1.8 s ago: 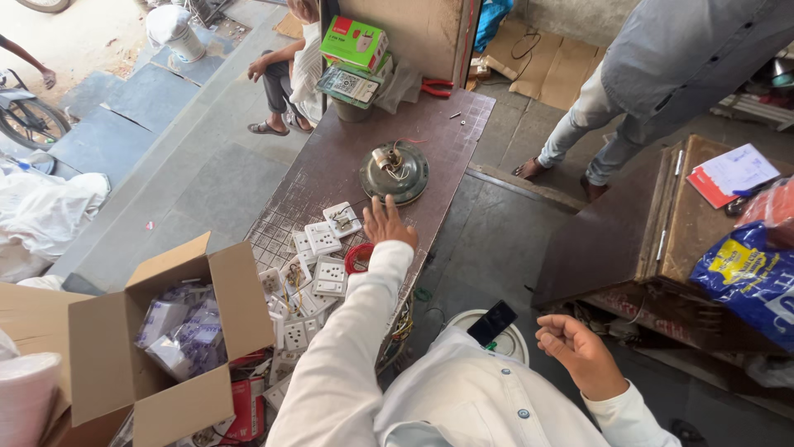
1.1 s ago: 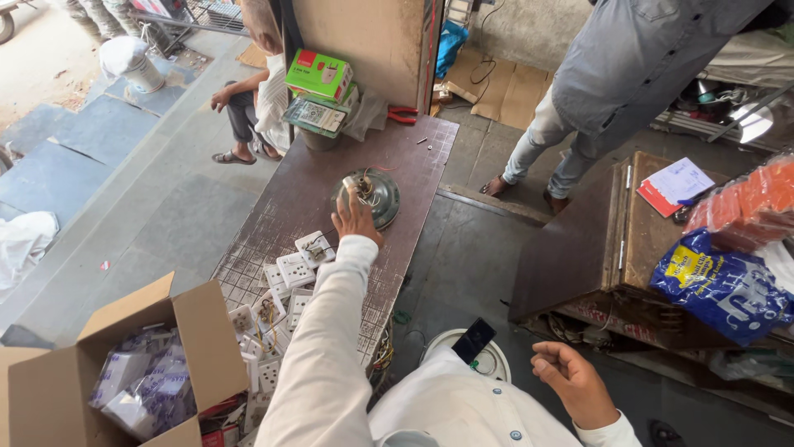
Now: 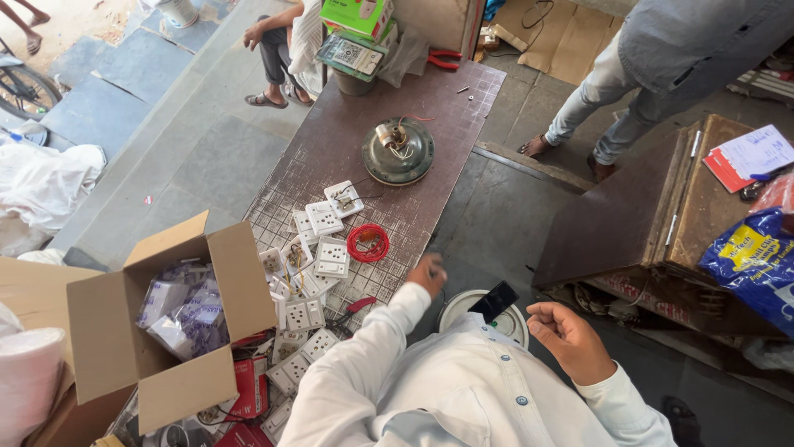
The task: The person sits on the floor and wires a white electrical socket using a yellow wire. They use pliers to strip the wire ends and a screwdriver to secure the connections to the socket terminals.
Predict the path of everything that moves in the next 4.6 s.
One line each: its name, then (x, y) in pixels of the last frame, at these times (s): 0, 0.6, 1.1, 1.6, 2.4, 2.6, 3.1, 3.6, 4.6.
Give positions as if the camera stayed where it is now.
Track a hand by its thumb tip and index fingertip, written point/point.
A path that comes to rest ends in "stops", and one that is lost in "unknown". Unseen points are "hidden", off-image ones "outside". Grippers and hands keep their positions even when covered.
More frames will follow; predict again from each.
green-handled screwdriver: hidden hidden hidden hidden (466, 310) (466, 310) (466, 310) (466, 310) (454, 327)
left hand: (444, 275)/(439, 258) (422, 196)/(388, 188) (437, 205)/(410, 178) (456, 329)/(454, 324) (451, 369)/(440, 356) (451, 367)/(437, 352) (429, 365)/(401, 343) (414, 361)/(396, 344) (412, 319)/(419, 320)
right hand: (532, 325)/(528, 312) (555, 349)/(552, 333) (546, 349)/(543, 333) (542, 372)/(559, 356) (518, 395)/(539, 384) (502, 394)/(532, 379) (509, 382)/(539, 376) (535, 396)/(557, 386) (471, 339)/(467, 333)

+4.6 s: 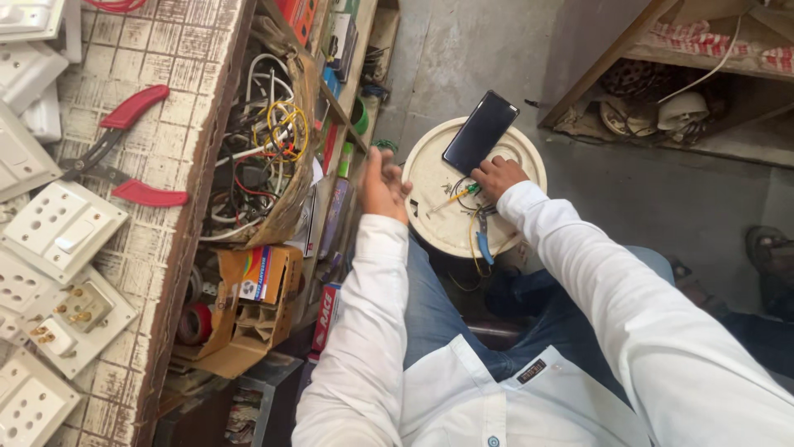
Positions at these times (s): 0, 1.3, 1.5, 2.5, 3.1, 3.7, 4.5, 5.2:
green-handled screwdriver: (459, 195) (573, 240) (517, 212) (506, 214) (474, 205) (469, 224) (451, 232) (451, 232)
left hand: (369, 152)/(383, 156) (415, 283)/(422, 286) (439, 295)/(434, 300) (445, 282)/(437, 281) (436, 280)/(426, 278) (427, 284)/(432, 281) (442, 280)/(435, 269) (444, 283)/(438, 277)
right hand: (485, 184)/(476, 176) (617, 222)/(586, 225) (505, 219)/(509, 216) (493, 213)/(497, 212) (500, 209)/(493, 199) (472, 230)/(472, 214) (457, 225)/(467, 211) (518, 206)/(521, 185)

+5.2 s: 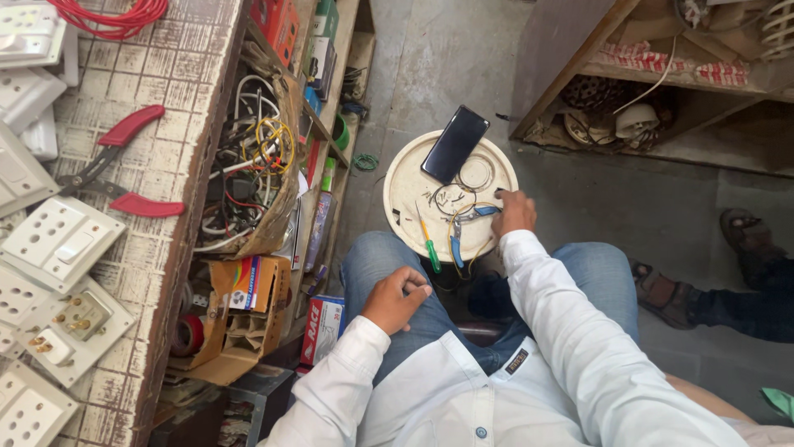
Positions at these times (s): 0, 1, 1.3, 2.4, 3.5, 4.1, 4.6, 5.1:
blue-handled pliers: (465, 227) (465, 227) (465, 227) (473, 220) (475, 281) (467, 265) (500, 198) (495, 217)
yellow wire: (469, 258) (494, 246) (499, 297) (468, 313) (453, 286) (452, 301) (456, 292) (461, 315)
left hand: (429, 291)/(423, 285) (478, 250)/(476, 228) (484, 289)/(491, 291) (460, 289)/(469, 288) (449, 268)/(451, 260) (452, 269)/(433, 287) (440, 267)/(454, 263) (459, 297)/(471, 280)
right hand: (496, 216)/(497, 196) (500, 235)/(498, 229) (506, 257)/(498, 254) (465, 248)/(483, 201) (484, 298)/(478, 261) (469, 301)/(456, 266) (474, 232)/(481, 202) (459, 295)/(435, 291)

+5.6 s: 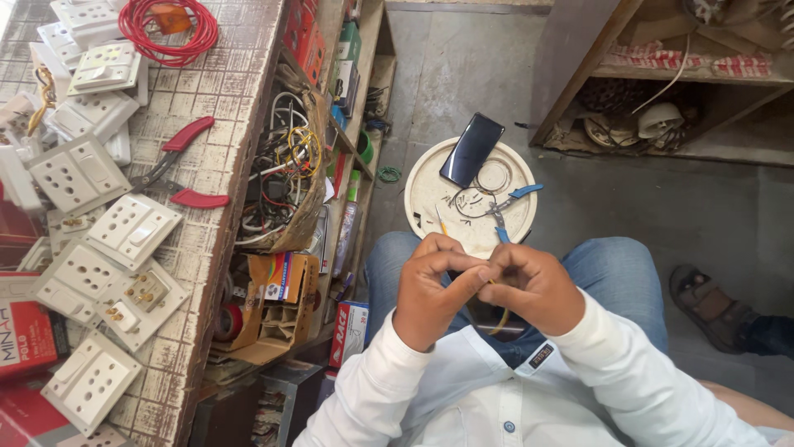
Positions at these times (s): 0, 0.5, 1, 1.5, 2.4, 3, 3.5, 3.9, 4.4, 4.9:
yellow wire: (496, 313) (507, 329) (479, 315) (484, 313) (474, 273) (480, 280) stops
white switch-and-socket plate: (133, 231) (133, 231) (138, 211) (164, 235) (417, 299) stops
left hand: (484, 276)/(484, 267) (488, 285)/(479, 277) (155, 243)/(123, 216) (103, 235)/(123, 209) (429, 320)/(422, 310) (420, 319)/(415, 304) (422, 313)/(410, 310) (416, 318)/(416, 308) (419, 316)/(414, 311) (422, 314)/(415, 310)
right hand: (484, 291)/(496, 289) (498, 285)/(509, 281) (515, 272)/(515, 263) (497, 282)/(493, 277) (443, 315)/(438, 308) (439, 311)/(439, 308) stops

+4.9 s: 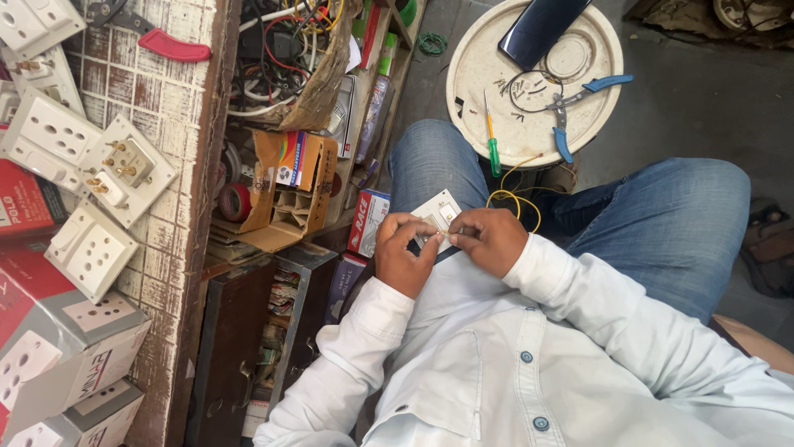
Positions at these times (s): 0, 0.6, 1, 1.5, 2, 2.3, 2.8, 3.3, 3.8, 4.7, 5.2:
green-handled screwdriver: (491, 138) (491, 138) (491, 138) (491, 138) (491, 138) (498, 142) (500, 201) (480, 213) (479, 213) (472, 219) (540, 142)
yellow wire: (512, 205) (512, 206) (509, 205) (507, 204) (509, 212) (496, 215) (496, 206) (491, 202) (491, 200) (484, 194) (508, 205)
white switch-and-socket plate: (438, 217) (439, 216) (439, 217) (440, 215) (445, 218) (427, 205) (422, 196) (419, 197) (419, 196) (423, 197) (423, 213)
left hand: (439, 237)/(432, 232) (443, 238)/(436, 232) (445, 241)/(438, 226) (445, 237)/(436, 231) (453, 240)/(436, 212) (441, 228)/(428, 204) (440, 213)/(432, 205) (436, 214)/(434, 207) (438, 215)/(435, 208) (440, 219)/(439, 209) (439, 228)/(431, 217)
right hand: (454, 240)/(454, 236) (453, 239)/(453, 235) (456, 237)/(454, 232) (456, 236)/(457, 231) (514, 153)/(513, 149) (497, 158)/(501, 134) (526, 215)/(517, 196) (521, 222)/(497, 210) (525, 226)/(493, 215) (496, 232)/(508, 217) (554, 159)/(552, 161)

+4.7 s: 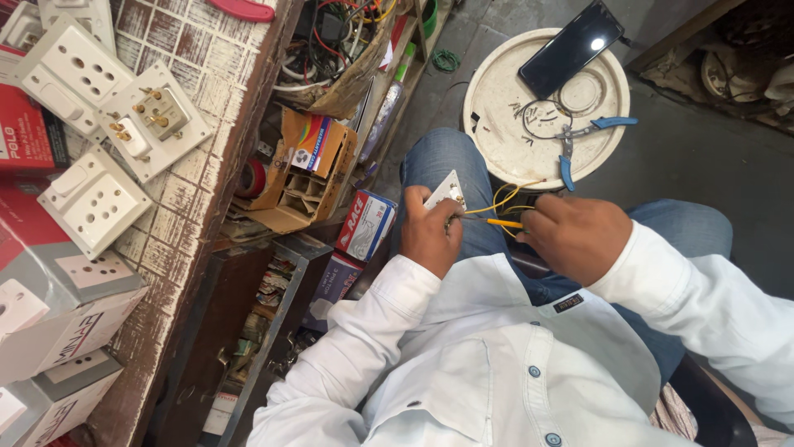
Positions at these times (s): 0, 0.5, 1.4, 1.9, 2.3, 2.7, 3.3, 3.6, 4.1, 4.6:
green-handled screwdriver: (506, 223) (564, 161) (550, 148) stops
blue-handled pliers: (578, 142) (578, 142) (585, 138) (608, 152) (507, 230) (505, 227) (509, 232) (509, 236) (507, 230) (503, 240)
yellow wire: (505, 204) (526, 217) (535, 213) (531, 210) (519, 202) (516, 198) (517, 198) (526, 200) stops
white switch-and-socket plate: (445, 199) (442, 215) (457, 227) stops
left hand: (457, 223)/(458, 212) (455, 231)/(449, 219) (490, 207)/(516, 183) (479, 196)/(495, 181) (476, 198)/(495, 186) (477, 195)/(494, 187) (482, 195)/(493, 191) (486, 199)/(495, 194) (490, 196)/(500, 190) (484, 167)/(483, 158)
right hand: (522, 241)/(534, 228) (571, 180)/(566, 182) (563, 188)/(583, 124) (587, 179)/(593, 140) (518, 255)/(497, 219) (515, 252)/(493, 217) (520, 255)/(505, 225) (518, 265)/(497, 228) (516, 259)/(499, 229) (511, 270)/(489, 224)

